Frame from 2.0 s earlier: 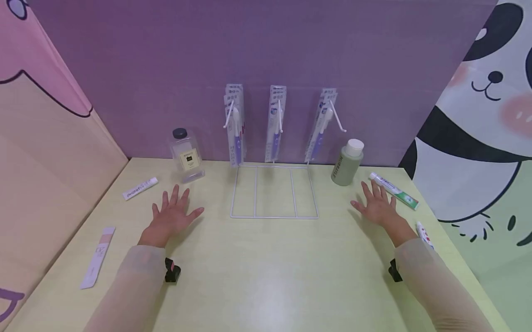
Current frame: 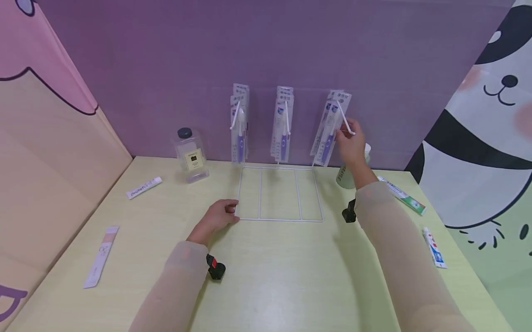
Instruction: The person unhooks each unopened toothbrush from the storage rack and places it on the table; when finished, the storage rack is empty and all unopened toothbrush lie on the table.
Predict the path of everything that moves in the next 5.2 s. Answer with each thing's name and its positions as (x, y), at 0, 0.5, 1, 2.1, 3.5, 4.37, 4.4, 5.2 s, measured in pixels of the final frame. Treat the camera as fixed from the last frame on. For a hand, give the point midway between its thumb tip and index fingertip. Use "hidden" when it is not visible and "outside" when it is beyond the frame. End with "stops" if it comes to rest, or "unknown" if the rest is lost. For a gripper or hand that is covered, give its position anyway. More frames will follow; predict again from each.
packaged purple toothbrush: (332, 130) (345, 169) (345, 222) (342, 229) stops
packaged purple toothbrush: (321, 126) (321, 126) (321, 126) (321, 126) (341, 125) (363, 225) (363, 226) (360, 229)
right hand: (330, 126) (341, 154) (339, 202) (330, 164) (339, 119) (354, 204) (354, 205) (317, 176)

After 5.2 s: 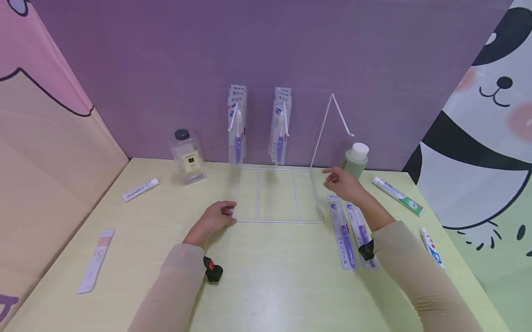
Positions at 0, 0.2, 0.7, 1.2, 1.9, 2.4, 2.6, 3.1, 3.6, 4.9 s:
packaged purple toothbrush: (281, 130) (281, 130) (280, 130) (283, 131) (314, 208) (319, 271) (320, 275) stops
packaged blue toothbrush: hidden hidden hidden hidden (279, 126) (279, 126) (279, 126) (279, 126) (279, 126) (295, 142)
right hand: (315, 177) (296, 154) (279, 129) (281, 127) (310, 187) (310, 243) (311, 250) (301, 197) (286, 130) (292, 131)

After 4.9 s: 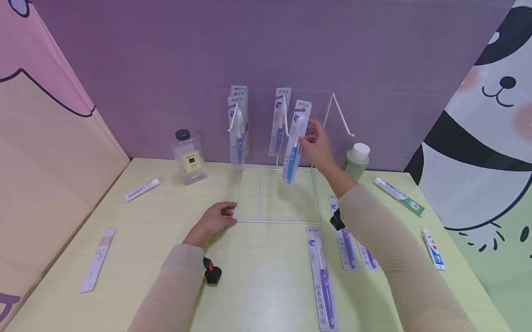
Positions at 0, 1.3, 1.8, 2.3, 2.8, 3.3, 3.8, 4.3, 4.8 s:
packaged blue toothbrush: (296, 142) (295, 274) stops
packaged purple toothbrush: (279, 122) (279, 122) (279, 122) (279, 122) (278, 122) (285, 126) (279, 185) (270, 259) (272, 275)
right hand: (293, 131) (287, 242) (284, 194) (283, 125) (274, 120) (282, 122) (277, 169) (266, 231) (270, 242)

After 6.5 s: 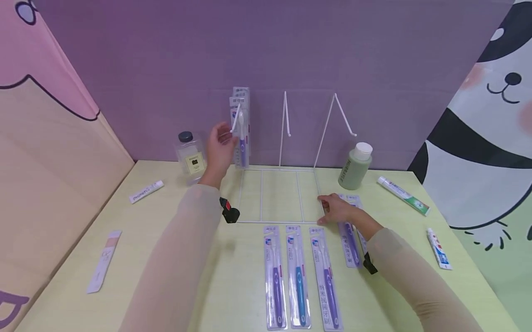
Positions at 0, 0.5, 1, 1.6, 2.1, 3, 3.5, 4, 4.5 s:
packaged purple toothbrush: (239, 133) (245, 135) (259, 168) (246, 250) (246, 273) stops
packaged purple toothbrush: hidden hidden (242, 124) (242, 124) (242, 124) (242, 126) (244, 129) (251, 145) (228, 194)
left hand: (226, 132) (233, 130) (246, 155) (239, 221) (239, 240) (228, 131) (234, 128) (239, 139) (219, 178)

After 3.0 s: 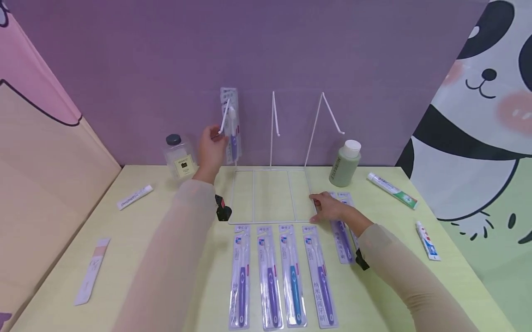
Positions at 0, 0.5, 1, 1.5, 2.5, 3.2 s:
packaged purple toothbrush: (231, 127) (234, 130) (241, 146) (219, 197) (214, 227) (214, 227)
left hand: (217, 133) (223, 129) (229, 140) (209, 180) (207, 186) (222, 124)

